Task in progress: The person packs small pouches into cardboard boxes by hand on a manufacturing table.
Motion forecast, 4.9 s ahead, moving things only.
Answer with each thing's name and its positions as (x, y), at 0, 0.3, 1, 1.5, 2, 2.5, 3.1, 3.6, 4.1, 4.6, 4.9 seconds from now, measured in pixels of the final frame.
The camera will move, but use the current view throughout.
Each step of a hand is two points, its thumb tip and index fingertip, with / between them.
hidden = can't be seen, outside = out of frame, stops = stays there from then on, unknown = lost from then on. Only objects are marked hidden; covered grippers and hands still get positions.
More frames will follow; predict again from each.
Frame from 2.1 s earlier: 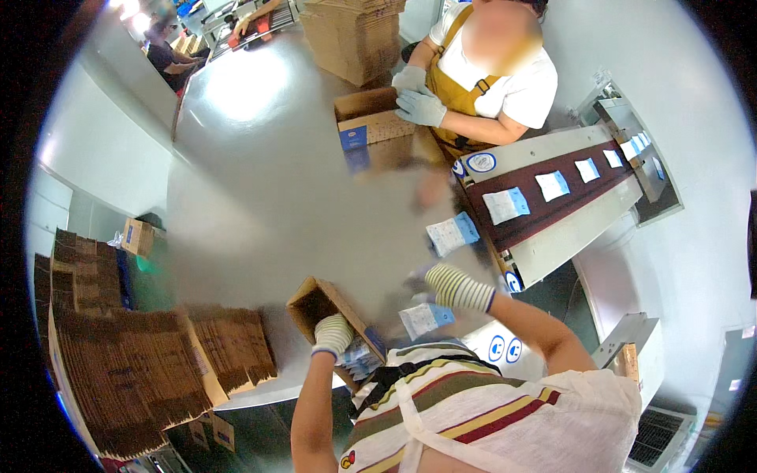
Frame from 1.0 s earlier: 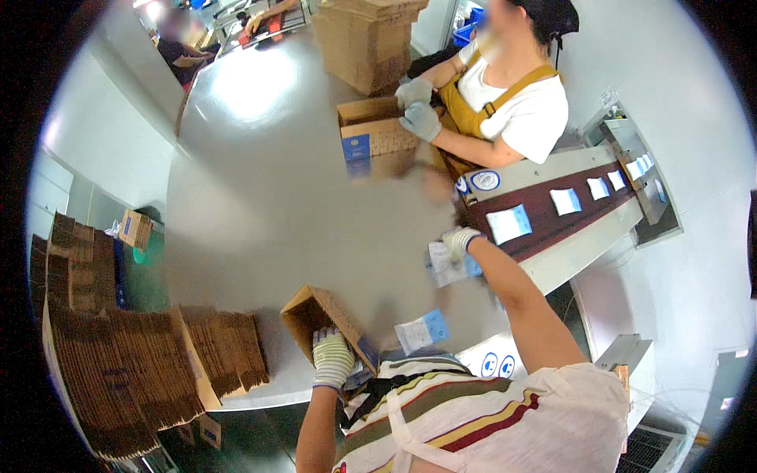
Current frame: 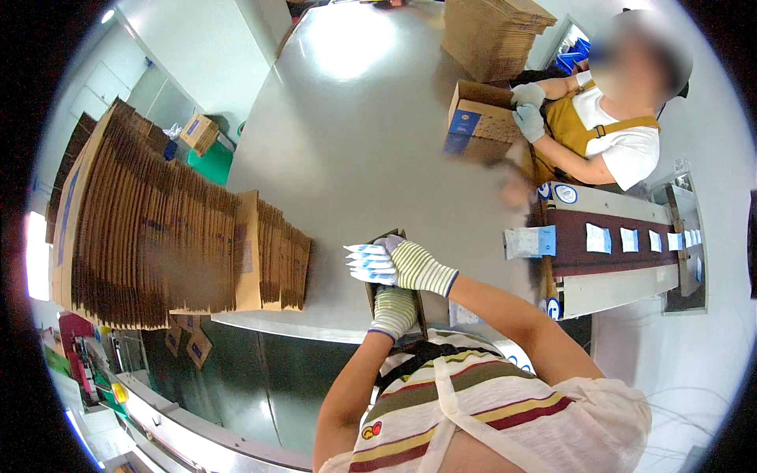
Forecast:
brown cardboard box with blue label: (395, 287) (383, 283) (376, 245) outside stops
brown cardboard box with blue label: (73, 199) (73, 199) (73, 199) (73, 199) (53, 224) hidden (389, 297) (363, 301) (371, 294) (356, 272) (354, 282)
bunch of white and blue pouches: (371, 261) (377, 265) (375, 222) outside hidden hidden hidden hidden hidden hidden hidden
left hand: (412, 297)/(406, 281) (406, 299)/(401, 290) (350, 272)/(344, 263) (142, 321)/(133, 300) (84, 266)/(64, 247) unknown
right hand: (379, 264)/(379, 248) (402, 277)/(408, 232) (385, 316)/(380, 307) (332, 187)/(337, 171) (450, 337)/(442, 322) (422, 261)/(432, 221) (450, 245)/(455, 238) (403, 299)/(408, 280) (400, 283)/(405, 270) (406, 250)/(413, 225) (351, 319)/(350, 278)

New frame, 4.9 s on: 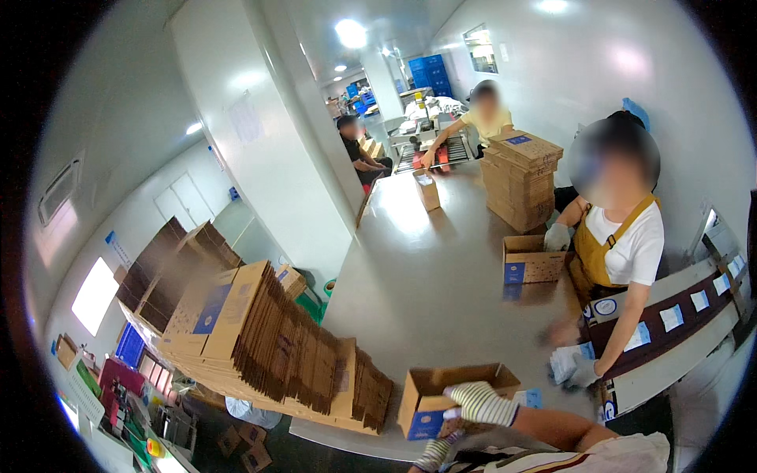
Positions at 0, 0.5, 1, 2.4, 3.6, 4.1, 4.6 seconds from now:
brown cardboard box with blue label: (455, 400) (474, 399) (452, 383) (461, 381) (461, 370) stops
white and blue pouch: (528, 400) (528, 400) (528, 400) (581, 378) (547, 410) hidden hidden
left hand: (463, 432)/(460, 419) (437, 441)/(442, 422) (463, 427)/(463, 417) (476, 424)/(474, 413) (489, 408)/(483, 403) (492, 400)/(488, 398) (489, 415)/(489, 412)
right hand: (446, 416)/(450, 391) (469, 421)/(465, 418) (526, 437)/(523, 427) (585, 392)/(585, 383) (543, 411)/(547, 409) (545, 399)/(544, 399) (549, 390)/(551, 389)

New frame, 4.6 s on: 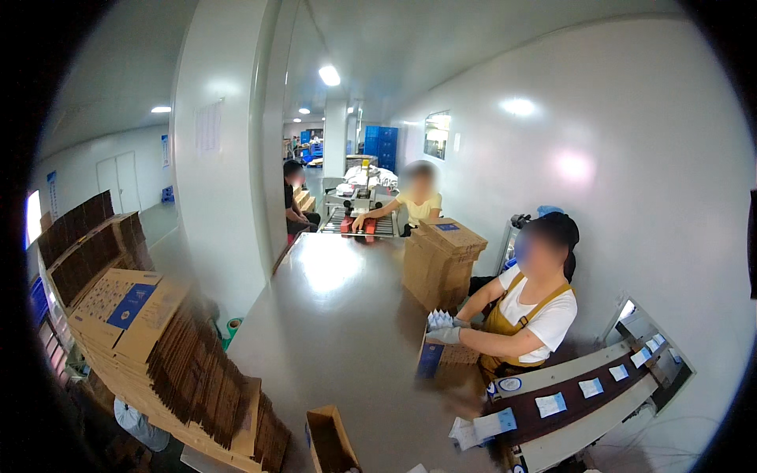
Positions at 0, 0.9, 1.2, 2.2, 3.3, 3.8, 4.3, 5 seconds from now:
brown cardboard box with blue label: (331, 441) (329, 443) (330, 445) (340, 450) (354, 455) (347, 468) (363, 464) outside
white and blue pouch: hidden outside (455, 462) hidden hidden hidden hidden hidden
bunch of white and blue pouches: (479, 429) (479, 429) (479, 429) (382, 443) outside outside outside outside
left hand: outside outside outside outside (361, 447)/(354, 449) outside outside outside
right hand: (419, 468)/(420, 468) outside (462, 463)/(463, 460) (381, 456)/(380, 444) outside/(363, 460) (377, 449)/(380, 438) outside (485, 446)/(483, 432)

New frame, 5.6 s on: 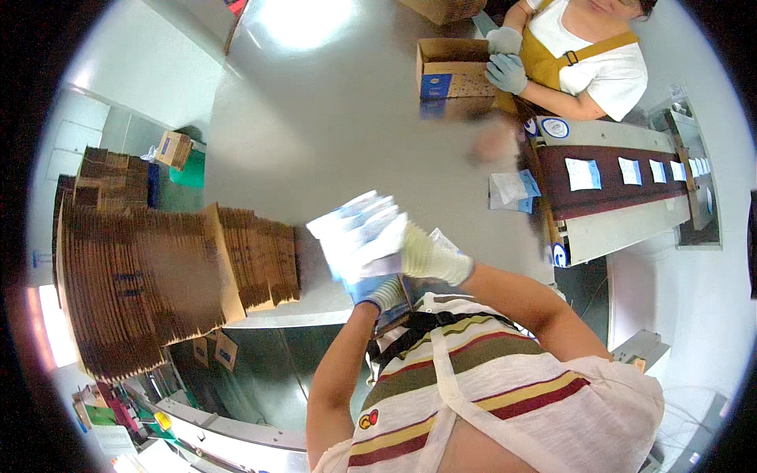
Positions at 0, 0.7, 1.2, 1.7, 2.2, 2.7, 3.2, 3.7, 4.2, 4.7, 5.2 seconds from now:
brown cardboard box with blue label: (386, 302) (370, 274) (359, 277) (356, 281) (359, 274) (362, 271) (362, 272) (364, 272) (362, 273) (359, 273) (376, 282)
bunch of white and blue pouches: (392, 315) (386, 307) (375, 315) (376, 319) (373, 320) (370, 320) (371, 318) (377, 318) (378, 319) (383, 315) (395, 311)
bunch of white and blue pouches: (358, 242) (372, 279) (366, 285) (363, 292) (370, 302) (372, 304) (373, 304) (375, 305) (377, 306) (380, 301) hidden
bunch of white and blue pouches: (445, 242) (445, 242) (437, 257) (442, 259) (454, 261) (471, 254) (503, 239) (576, 178) (506, 196) (447, 244) (319, 249)
left hand: (409, 276)/(399, 265) (366, 237)/(362, 234) (371, 244)/(362, 235) (371, 256)/(365, 245) (374, 271)/(366, 269) (377, 273)/(370, 268) (378, 272)/(371, 266) (382, 272)/(373, 265) (380, 270)/(373, 266) (379, 271)/(373, 263) (390, 252)/(385, 242)
right hand: (377, 258)/(367, 239) (397, 283)/(387, 245) (444, 267)/(455, 249) (444, 270)/(453, 255) (456, 274)/(458, 261) (465, 260)/(467, 257) (500, 241)/(505, 237) (581, 181)/(575, 159) (510, 209)/(508, 185) (453, 263)/(447, 250) (368, 256)/(360, 226)

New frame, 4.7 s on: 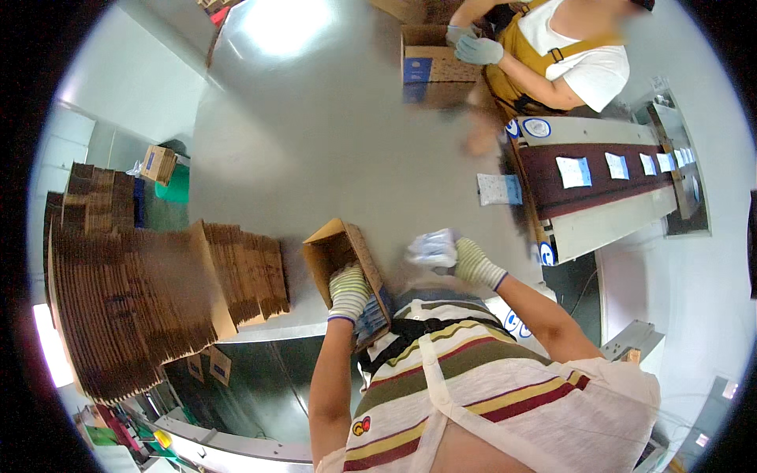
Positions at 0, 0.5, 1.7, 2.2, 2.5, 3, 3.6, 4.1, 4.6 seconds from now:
brown cardboard box with blue label: (348, 280) (369, 286) (363, 243) (312, 49) outside stops
brown cardboard box with blue label: hidden hidden (56, 315) (56, 315) hidden hidden (397, 261) (371, 272) (379, 269)
bunch of white and blue pouches: (373, 322) (384, 318) (362, 281) hidden hidden hidden hidden hidden hidden
bunch of white and blue pouches: (369, 307) hidden (359, 249) hidden hidden hidden hidden hidden hidden
bunch of white and blue pouches: (433, 250) (310, 258) (312, 240) (240, 9) outside hidden hidden hidden hidden
left hand: (367, 278)/(361, 270) (378, 259)/(372, 249) (330, 285)/(324, 278) (96, 376)/(77, 384) (91, 367)/(72, 365) unknown
right hand: (440, 268)/(434, 256) (356, 264)/(348, 234) (373, 309)/(368, 301) (301, 125)/(301, 95) (353, 251)/(347, 232) (362, 209)/(355, 181) (463, 193)/(459, 180) (422, 225)/(426, 204) (404, 249)/(404, 235)

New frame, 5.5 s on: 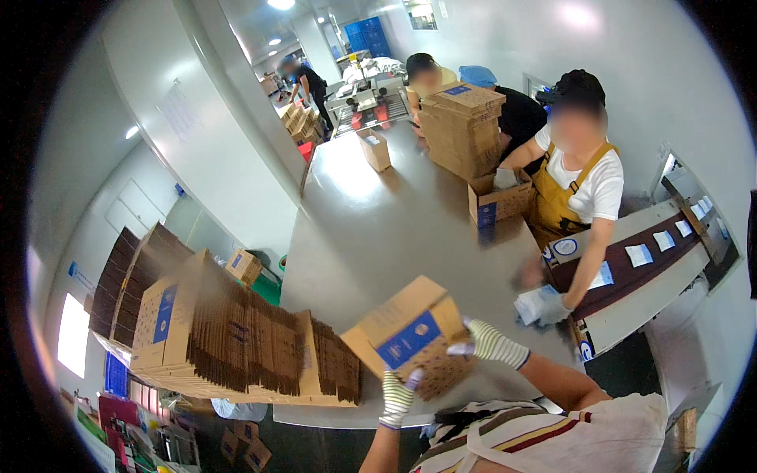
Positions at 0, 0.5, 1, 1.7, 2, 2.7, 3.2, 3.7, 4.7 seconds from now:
brown cardboard box with blue label: (410, 341) (428, 374) (417, 356) (412, 351) (404, 356) (405, 356) (401, 357) (408, 358) (424, 373)
bunch of white and blue pouches: hidden (543, 301) (543, 301) (543, 301) (543, 301) (544, 296) (525, 320) (439, 341) (431, 386)
left hand: (423, 372)/(415, 360) (404, 414)/(401, 411) (424, 405)/(420, 399) (429, 398)/(423, 395) (430, 398)/(418, 383) (430, 396)/(421, 377) (429, 396)/(423, 379) (448, 391)/(442, 383) (431, 369)/(429, 366)
right hand: (450, 347)/(456, 318) (433, 390)/(432, 386) (431, 367)/(429, 364) (425, 360)/(423, 355) (451, 378)/(445, 362) (548, 290)/(545, 284) (530, 332)/(531, 319) (448, 355)/(439, 349) (454, 389)/(444, 352)

